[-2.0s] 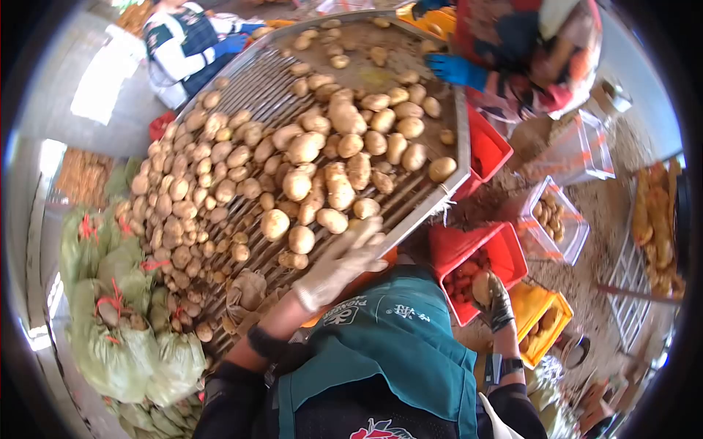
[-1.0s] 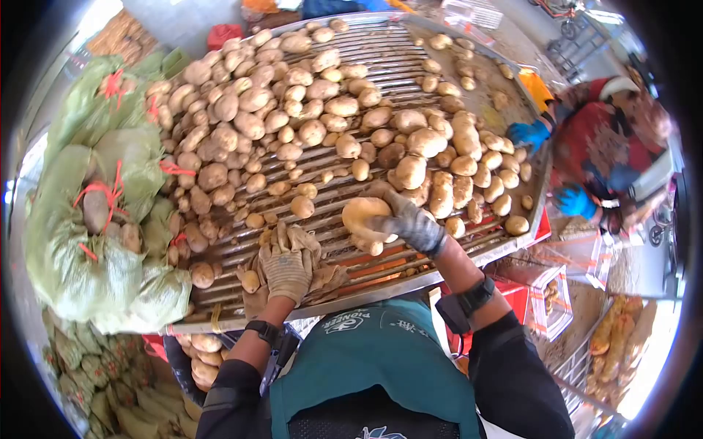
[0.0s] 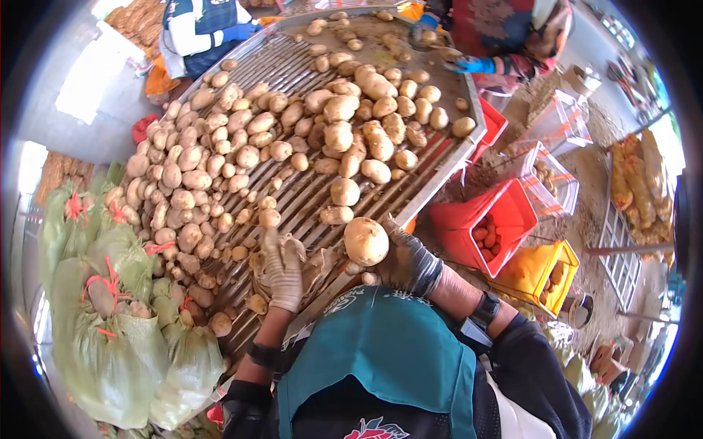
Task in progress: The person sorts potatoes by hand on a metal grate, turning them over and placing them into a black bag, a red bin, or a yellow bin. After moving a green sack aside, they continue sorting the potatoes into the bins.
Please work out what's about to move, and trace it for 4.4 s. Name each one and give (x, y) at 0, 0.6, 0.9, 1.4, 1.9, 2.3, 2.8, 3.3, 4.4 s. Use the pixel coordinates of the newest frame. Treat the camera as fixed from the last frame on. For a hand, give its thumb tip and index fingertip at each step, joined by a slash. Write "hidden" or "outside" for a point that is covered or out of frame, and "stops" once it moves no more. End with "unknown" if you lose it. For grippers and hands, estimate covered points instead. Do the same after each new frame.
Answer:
smooth oval potato: (366, 241) (353, 218) (346, 203) (321, 242) (323, 250) (284, 353) (250, 430) hidden hidden
plump pale potato: (342, 108) (342, 108) (342, 108) (342, 108) (342, 108) hidden hidden hidden (340, 90)
left hand: (298, 243)/(275, 228) (318, 189)/(317, 181) (297, 218)/(298, 206) (308, 249)/(283, 240) (300, 272)/(302, 250) (259, 362)/(263, 338) (236, 435)/(239, 430) (219, 427)/(210, 436) (288, 245)/(264, 230)
right hand: (391, 211)/(347, 231) (348, 195)/(326, 205) (341, 164)/(322, 210) (310, 208)/(305, 258) (310, 220)/(307, 242) (318, 234)/(310, 216) (348, 225)/(340, 216) (348, 235)/(331, 225) (343, 124)/(321, 107)

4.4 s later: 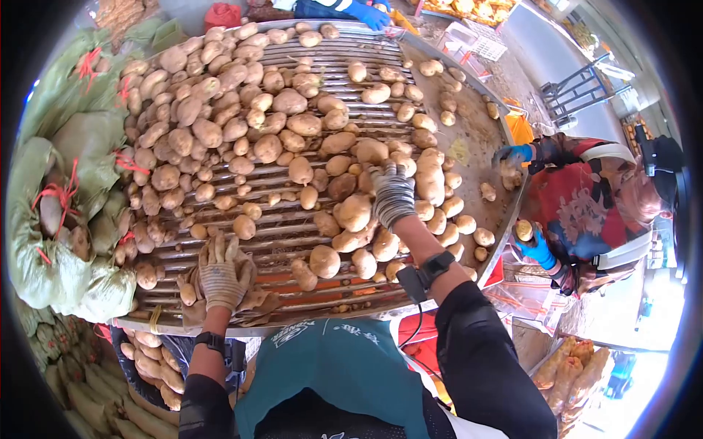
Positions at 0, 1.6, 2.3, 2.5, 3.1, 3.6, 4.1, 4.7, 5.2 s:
pair of round potatoes: (339, 236) (339, 236) (309, 253) (314, 241) (311, 218) (453, 255) (446, 371) hidden hidden
right hand: (375, 199)/(370, 166) (446, 417)/(442, 415) (325, 275)/(304, 254) (322, 245)/(314, 211) (306, 247)/(293, 237) (466, 267)/(457, 216) (461, 367)/(453, 359) (471, 318)/(474, 308) (383, 253)/(399, 214)

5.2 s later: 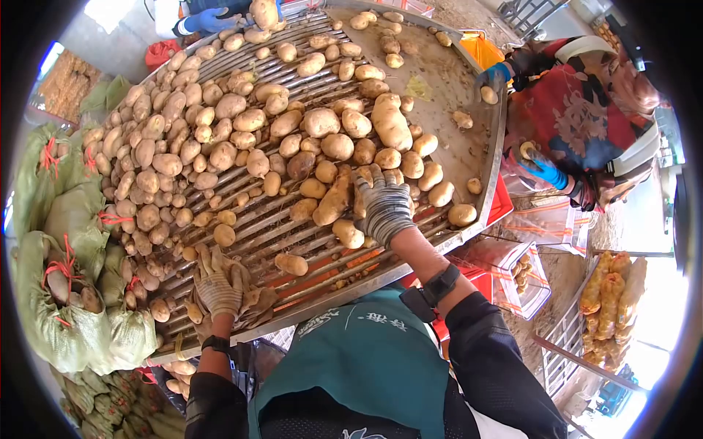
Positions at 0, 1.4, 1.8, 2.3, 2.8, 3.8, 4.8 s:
pair of long knobbly potatoes: (347, 199) (345, 191) (361, 186) (361, 186) (445, 263) hidden hidden
very large oblong potato: (264, 12) (264, 12) (264, 12) (264, 12) (264, 12) (264, 12) (239, 196)
right hand: (358, 216)/(361, 170) (338, 194)/(366, 164) (351, 206)/(352, 169) (352, 211)/(362, 176) (462, 274)/(445, 244) (462, 266)/(463, 252) (294, 182)/(260, 185)

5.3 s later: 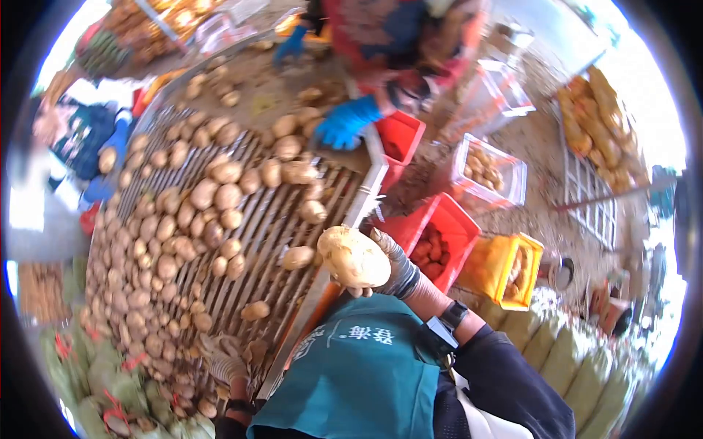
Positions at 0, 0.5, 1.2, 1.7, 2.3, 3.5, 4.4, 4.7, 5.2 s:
very large oblong potato: (354, 257) (519, 288) hidden hidden hidden hidden hidden hidden hidden
large tapered potato: (204, 194) (204, 194) (204, 194) (204, 194) (221, 213) (342, 262) (319, 276) (316, 277) (268, 320)
left hand: (223, 341)/(200, 334) (217, 340)/(196, 334) (224, 342)/(200, 337) (226, 342)/(205, 336) (226, 343)/(203, 336) (223, 340)/(200, 334) (222, 340)/(200, 335) (224, 341)/(200, 335) (220, 367)/(225, 345)
right hand: (377, 227)/(329, 251) (533, 286)/(521, 284) (344, 229)/(336, 214) (217, 212)/(196, 195) (200, 193)/(192, 198) (346, 253)/(306, 265) (321, 261)/(297, 260) (320, 254)/(299, 262) (251, 314)/(236, 321)

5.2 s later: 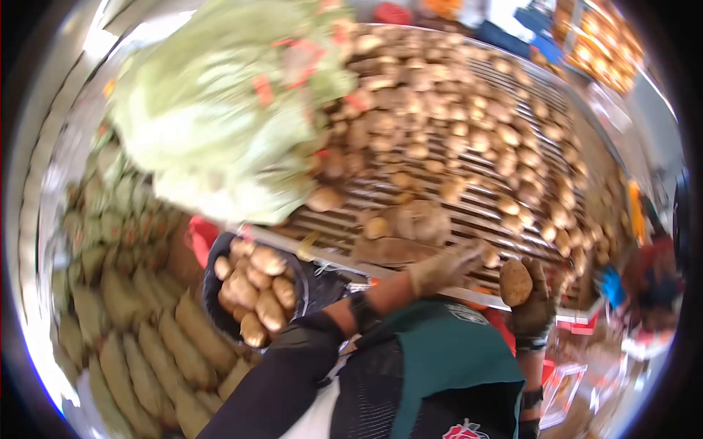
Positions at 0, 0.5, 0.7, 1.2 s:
large tapered potato: (515, 282) (314, 307) (258, 312) (226, 272)
left hand: (479, 247)/(492, 247) (295, 294)/(310, 278) (240, 302)/(246, 293) (218, 262)/(214, 260)
right hand: (557, 282)/(529, 261) (501, 276)/(507, 267) (504, 275)/(505, 267) (510, 276)/(512, 271)

